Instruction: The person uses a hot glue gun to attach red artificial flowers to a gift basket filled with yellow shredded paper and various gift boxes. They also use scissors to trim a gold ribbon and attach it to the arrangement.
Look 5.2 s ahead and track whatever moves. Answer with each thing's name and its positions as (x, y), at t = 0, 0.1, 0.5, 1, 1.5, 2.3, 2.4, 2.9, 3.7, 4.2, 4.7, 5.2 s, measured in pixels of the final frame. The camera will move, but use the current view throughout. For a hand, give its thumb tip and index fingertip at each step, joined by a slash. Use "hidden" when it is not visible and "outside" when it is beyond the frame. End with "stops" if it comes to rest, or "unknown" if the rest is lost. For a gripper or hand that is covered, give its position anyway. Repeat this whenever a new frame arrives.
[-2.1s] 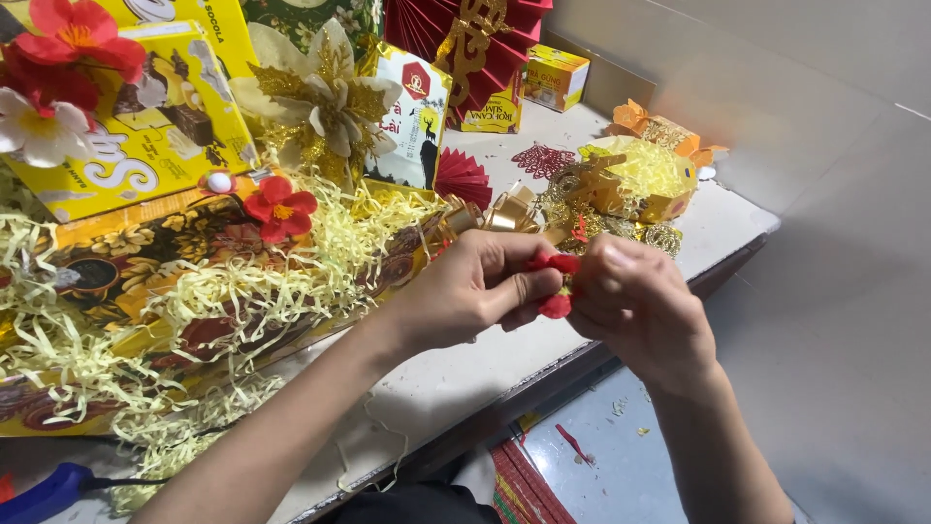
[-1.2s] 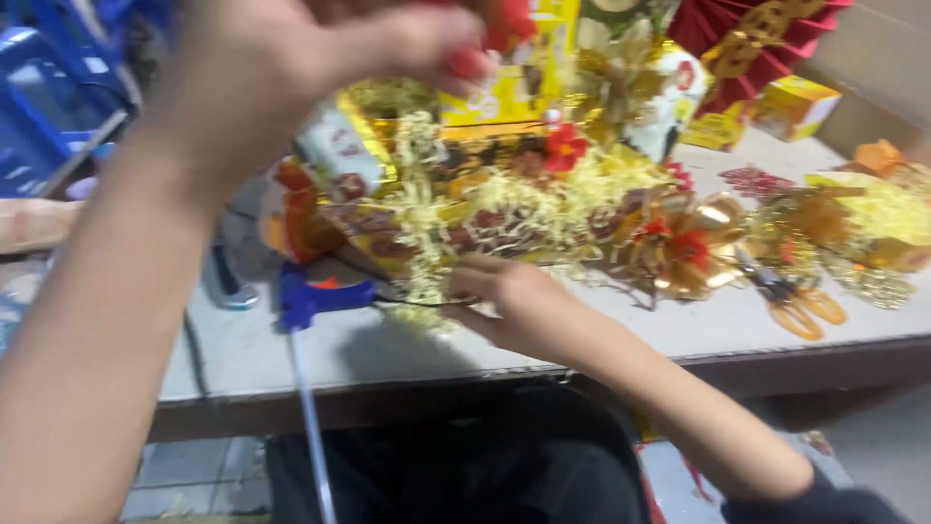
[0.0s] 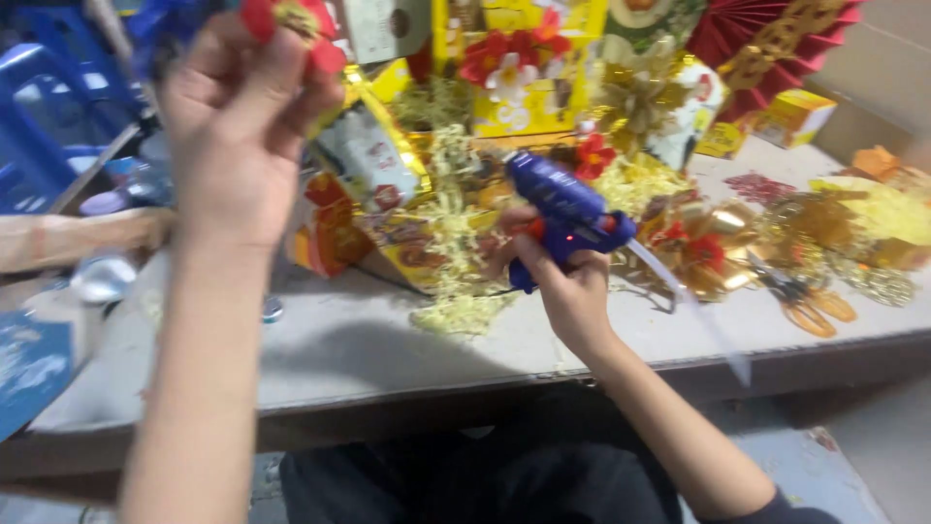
small red artificial flower: (295, 26) (413, 66) (580, 171) (560, 160) (570, 177) (580, 184) (583, 185) (587, 189) (588, 186) stops
blue hot glue gun: (564, 208) (617, 204) (648, 235) (641, 275) (636, 276) (638, 284) (638, 285) (637, 286) (639, 287) stops
left hand: (292, 51)/(281, 39) (416, 84)/(403, 71) (577, 178)/(574, 161) (558, 169)/(558, 157) (563, 184)/(564, 170) (573, 193)/(578, 185) (576, 196)/(582, 186) (581, 200)/(585, 190) (584, 195)/(588, 187) (582, 193)/(586, 186) stops
right hand: (516, 238)/(512, 249) (569, 222)/(579, 185) (641, 232)/(613, 231) (609, 256)/(597, 264) (606, 246)/(598, 285) (609, 262)/(601, 277) (609, 264)/(604, 271) (609, 263)/(603, 271) (609, 260)/(604, 274) (609, 261)/(605, 273) (612, 262)/(607, 268) (615, 269)/(612, 280)

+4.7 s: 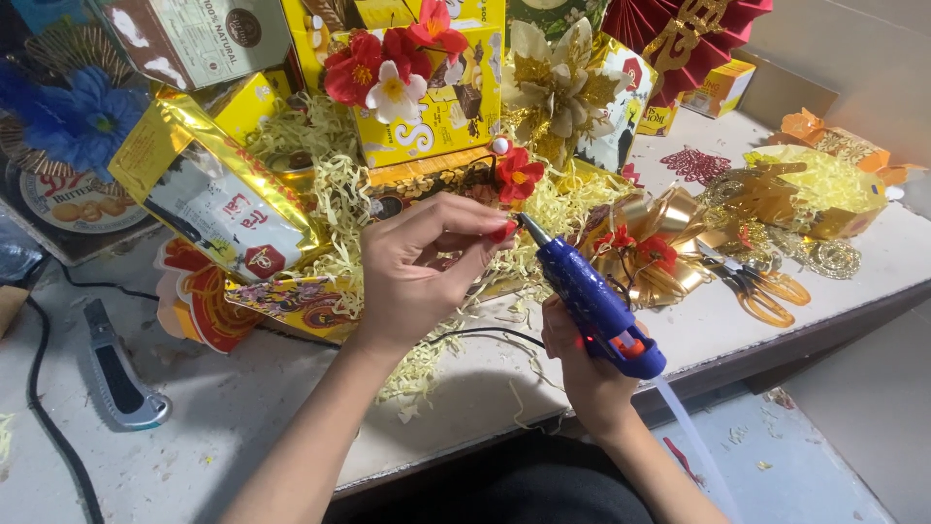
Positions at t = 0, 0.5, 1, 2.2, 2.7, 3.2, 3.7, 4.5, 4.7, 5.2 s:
left hand: (503, 239)/(505, 230) (505, 236)/(500, 226) (503, 234)/(498, 222) (494, 230)/(505, 225) (491, 228)/(505, 229) (500, 234)/(500, 219) (497, 233)/(499, 211) (495, 228)/(490, 208) stops
right hand: (554, 308)/(550, 312) (559, 313)/(558, 323) (558, 312)/(558, 330) (558, 315)/(555, 327) (559, 313)/(555, 328) (558, 317)/(557, 331) (560, 319)/(557, 339) (554, 322)/(553, 351) stops

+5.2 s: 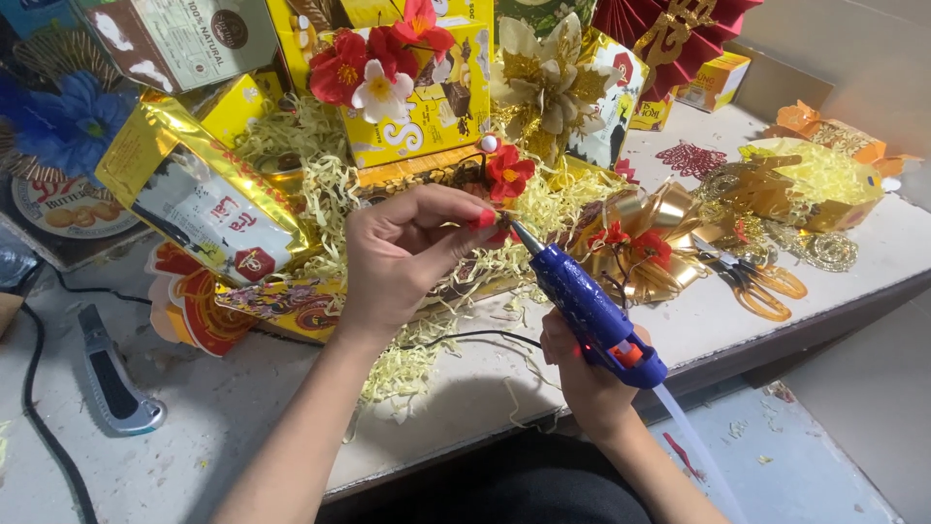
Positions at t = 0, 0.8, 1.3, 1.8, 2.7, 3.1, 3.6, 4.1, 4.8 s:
small red artificial flower: (495, 223) (492, 219) (491, 220) (492, 223) (487, 206) outside (52, 482) (103, 435) (189, 406)
blue hot glue gun: (589, 314) (592, 316) (590, 313) (591, 313) (599, 312) (351, 513) (215, 457) outside outside
left hand: (487, 233)/(479, 212) (470, 224)/(486, 218) (470, 222)/(486, 221) (477, 221)/(488, 223) (475, 208)/(476, 204) outside (21, 487)/outside (79, 426)/(72, 441) (178, 411)/(174, 413)
right hand: (549, 318)/(547, 346) (555, 317)/(553, 342) (551, 316)/(552, 341) (554, 316)/(553, 340) (556, 325)/(555, 327) (383, 513)/(353, 433) (274, 430)/(231, 400) (180, 450)/(215, 419) (198, 423)/(216, 401)

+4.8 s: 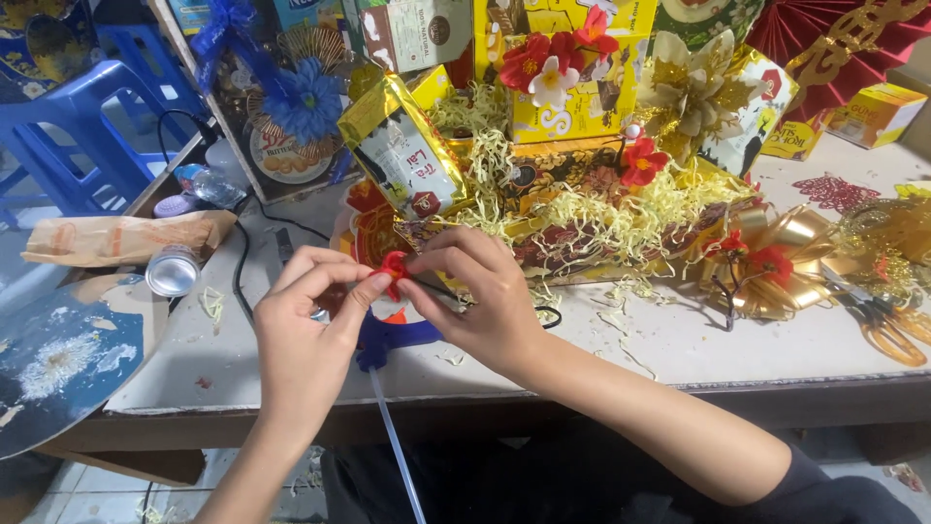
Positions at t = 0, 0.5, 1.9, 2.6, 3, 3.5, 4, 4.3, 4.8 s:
small red artificial flower: (393, 272) (395, 273) (406, 287) (406, 292) (406, 318) (443, 291) (585, 113) outside outside
left hand: (384, 276)/(379, 278) (385, 277)/(383, 278) (390, 299)/(380, 290) (394, 299)/(391, 284) (377, 312)/(392, 313) (417, 286)/(431, 285) (553, 113)/(568, 90) outside outside
right hand: (399, 282)/(413, 271) (402, 283)/(418, 271) (403, 307)/(427, 278) (422, 289)/(423, 280) (437, 294)/(425, 309) (466, 296)/(456, 282) (615, 108)/(610, 102) outside outside

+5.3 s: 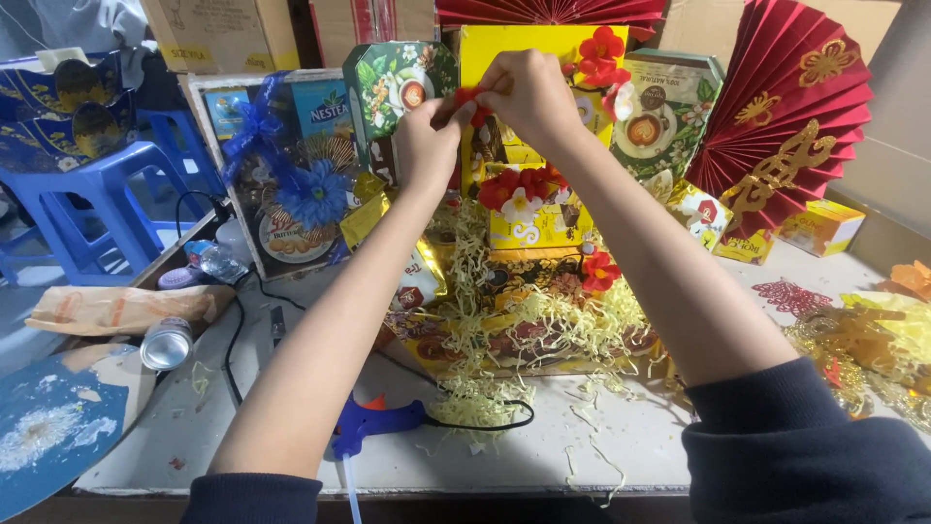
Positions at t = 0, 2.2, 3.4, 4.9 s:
right hand: (482, 94)/(482, 89) (471, 94)/(517, 5) stops

